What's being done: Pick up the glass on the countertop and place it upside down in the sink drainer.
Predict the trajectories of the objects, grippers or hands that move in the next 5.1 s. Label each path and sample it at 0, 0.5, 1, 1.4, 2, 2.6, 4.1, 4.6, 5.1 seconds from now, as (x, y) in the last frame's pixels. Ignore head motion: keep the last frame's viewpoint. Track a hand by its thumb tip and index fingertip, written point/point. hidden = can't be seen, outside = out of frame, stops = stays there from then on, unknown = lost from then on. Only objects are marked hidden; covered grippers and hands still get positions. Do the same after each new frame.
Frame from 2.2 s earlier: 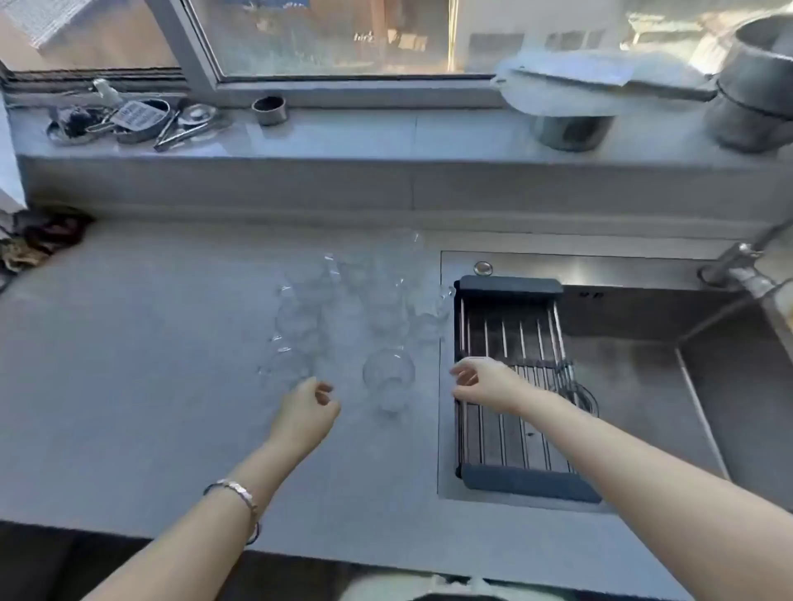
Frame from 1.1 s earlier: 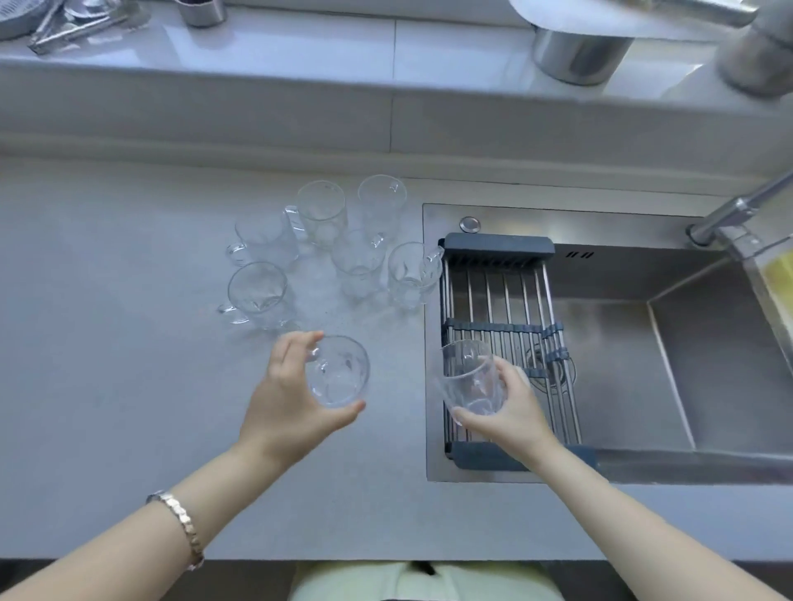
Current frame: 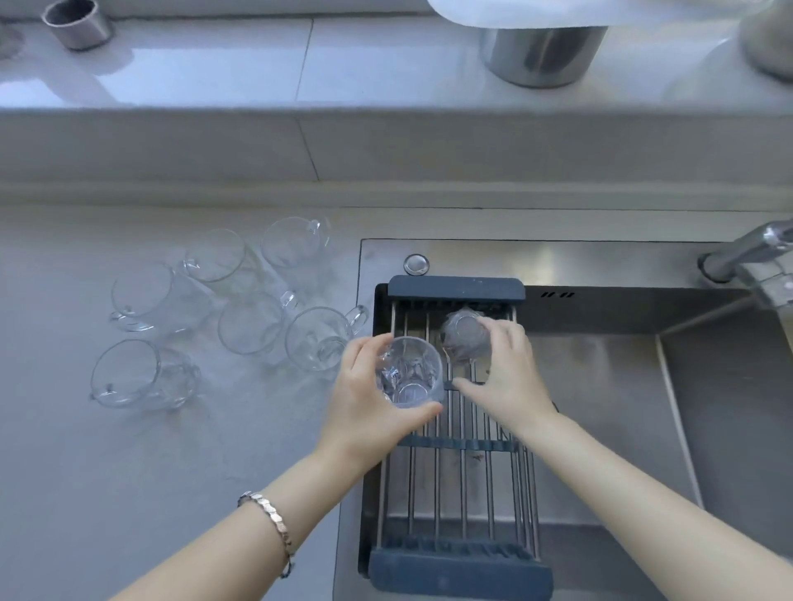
clear glass mug: (466, 335) (482, 329) stops
clear glass mug: (409, 371) (458, 372) (408, 343) (412, 327) (419, 328) stops
clear glass mug: (318, 341) (318, 341) (318, 341) (318, 341) (326, 341) (453, 409) (419, 382) stops
clear glass mug: (254, 327) (254, 327) (254, 327) (254, 327) (254, 327) (290, 379) (482, 433) (474, 385) hidden
left hand: (438, 402)/(397, 330) (418, 381)/(409, 375) (366, 441)/(369, 412) (375, 445)/(376, 409) (268, 345)/(215, 285) (313, 413)/(275, 341) (437, 418)/(420, 405) (340, 430)/(346, 422) (220, 304)/(202, 263)
right hand: (451, 371)/(472, 314) (445, 383)/(473, 349) (396, 361)/(422, 319) (405, 343)/(426, 311) (296, 390)/(348, 322) (428, 444)/(462, 385) (460, 451)/(503, 409) (454, 405)/(497, 378) (292, 308)/(327, 246)

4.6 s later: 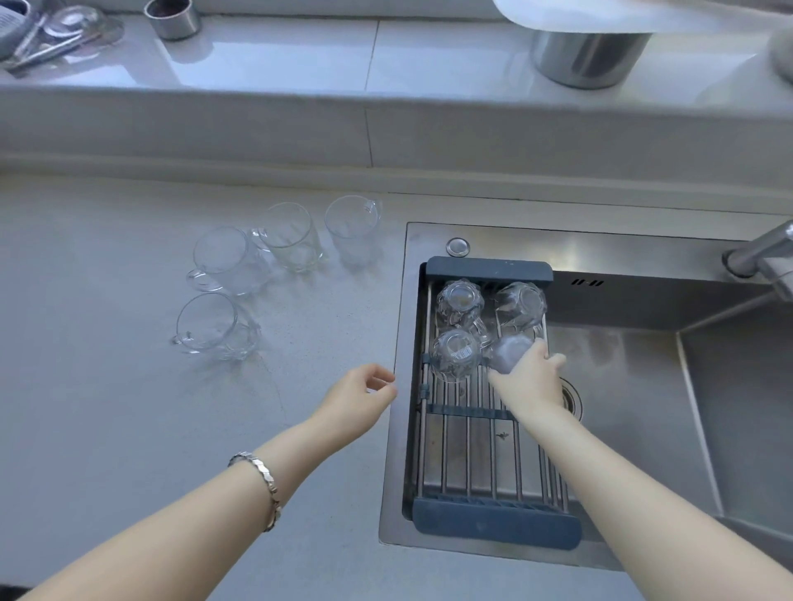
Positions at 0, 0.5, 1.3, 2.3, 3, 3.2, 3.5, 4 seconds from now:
clear glass mug: (353, 227) (358, 235) (480, 361) (459, 415) (460, 403) stops
clear glass mug: (290, 235) (292, 240) (360, 313) (406, 426) (533, 433) (514, 412) stops
left hand: (393, 382)/(395, 378) (291, 265)/(276, 229) (373, 337)/(344, 269) (430, 469)/(399, 377) (462, 427)/(475, 394) (441, 431)/(468, 392) (437, 435)/(468, 395) (431, 428)/(446, 388)
right hand: (491, 371)/(531, 350) (352, 273)/(383, 221) (465, 395)/(480, 343) (490, 462)/(495, 406) (528, 458)/(544, 403) (500, 420)/(543, 395) (490, 426)/(522, 391) (517, 439)/(519, 403)

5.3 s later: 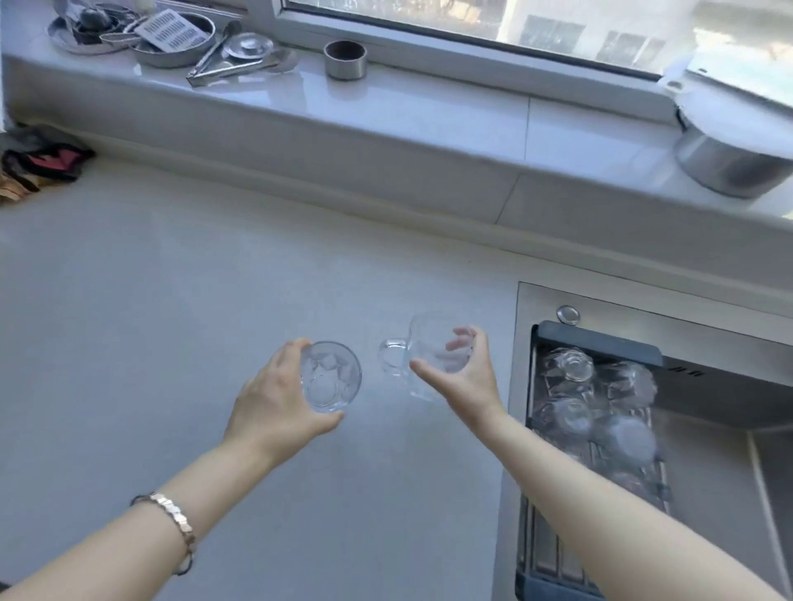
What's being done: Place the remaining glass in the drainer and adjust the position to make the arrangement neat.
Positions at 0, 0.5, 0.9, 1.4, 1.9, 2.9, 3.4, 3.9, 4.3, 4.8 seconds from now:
clear glass mug: (627, 387) (627, 387) (627, 387) (627, 387) (627, 387) (627, 387) (627, 387) (627, 387) (633, 387) (645, 377)
clear glass mug: (436, 353) (698, 591) (585, 558) (591, 561) (598, 564) (570, 553) stops
clear glass mug: (328, 375) (515, 463) (523, 511) (610, 561) (725, 590) (645, 560) (649, 561) (661, 562) stops
left hand: (345, 411)/(310, 342) (552, 519)/(511, 432) (565, 576)/(528, 485) (669, 599)/(597, 520) (626, 569)/(620, 529) (569, 567)/(602, 541) (570, 571)/(601, 545) (600, 541)/(595, 529) (598, 385)/(611, 347) (563, 381)/(591, 368)
right hand: (410, 364)/(449, 332) outside/(687, 550) (618, 594)/(593, 528) outside/(677, 545) outside/(739, 562) (667, 596)/(656, 521) (673, 596)/(658, 525) (681, 569)/(672, 508) (649, 395)/(671, 373) (645, 386)/(672, 356)

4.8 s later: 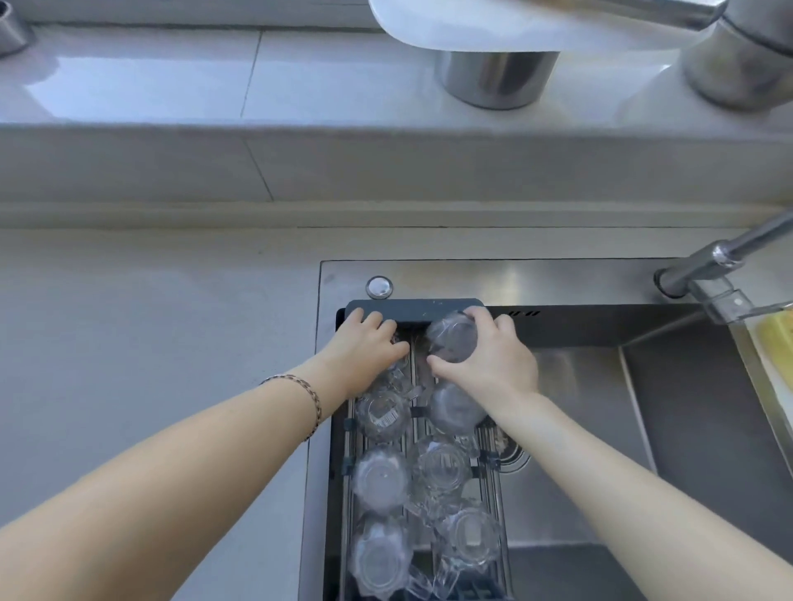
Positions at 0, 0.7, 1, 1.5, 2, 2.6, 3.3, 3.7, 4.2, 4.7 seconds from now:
clear glass mug: (451, 338) (436, 355) stops
clear glass mug: (456, 408) (456, 408) (456, 408) (456, 408) (456, 408) (446, 402) (440, 411) (449, 407) (437, 400) (441, 407)
left hand: (362, 368)/(394, 344) (407, 360)/(378, 328) (400, 371)/(373, 324) (391, 370)/(380, 330) (412, 399)/(398, 364) (405, 426)/(382, 381) (401, 433)/(388, 377) (401, 430)/(387, 376) (391, 426)/(387, 369) (386, 447)/(379, 402)
right hand: (430, 357)/(463, 313) (451, 373)/(418, 325) (436, 370)/(448, 320) (424, 377)/(450, 336) (447, 374)/(488, 340) (420, 419)/(465, 379) (463, 416)/(416, 387) (438, 433)/(462, 376) (414, 420)/(451, 372) (417, 429)/(460, 373)

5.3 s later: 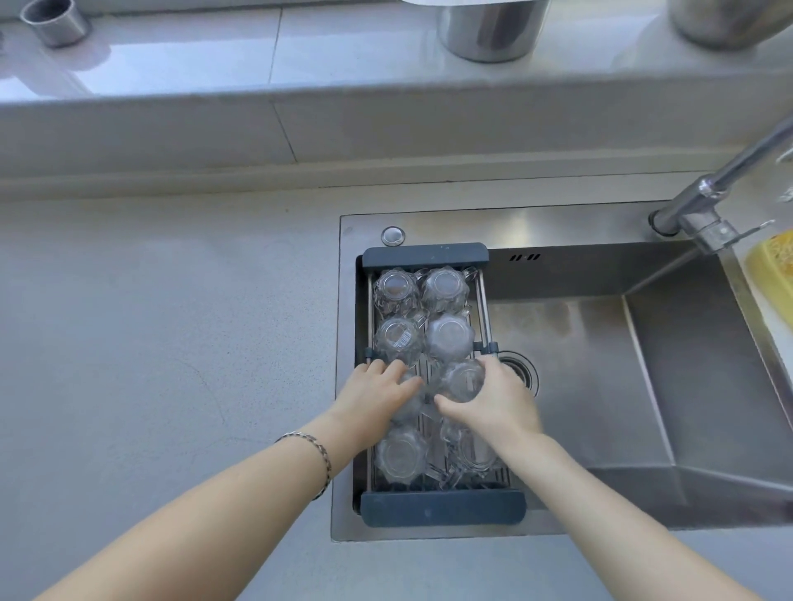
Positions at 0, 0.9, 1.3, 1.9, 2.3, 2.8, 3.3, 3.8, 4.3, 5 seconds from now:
clear glass mug: (460, 383) (455, 398) stops
clear glass mug: (473, 451) (473, 451) (473, 451) (473, 451) (473, 451) (470, 454) (463, 450) (472, 447) (526, 445) (479, 445)
left hand: (382, 408)/(418, 370) (418, 413)/(393, 372) (415, 413)/(395, 366) (411, 408)/(394, 364) (396, 494)/(416, 440) (402, 477)/(410, 425) (407, 480)/(412, 429) (393, 494)/(410, 435) (414, 469)/(396, 429) (425, 459)/(386, 429)
right hand: (433, 398)/(470, 359) (478, 400)/(433, 396) (478, 402)/(460, 365) (442, 412)/(455, 361) (498, 433)/(471, 394) (497, 451)/(466, 436) (497, 462)/(448, 437) (493, 459)/(444, 438) (515, 483)/(512, 416) (468, 440)/(502, 430)

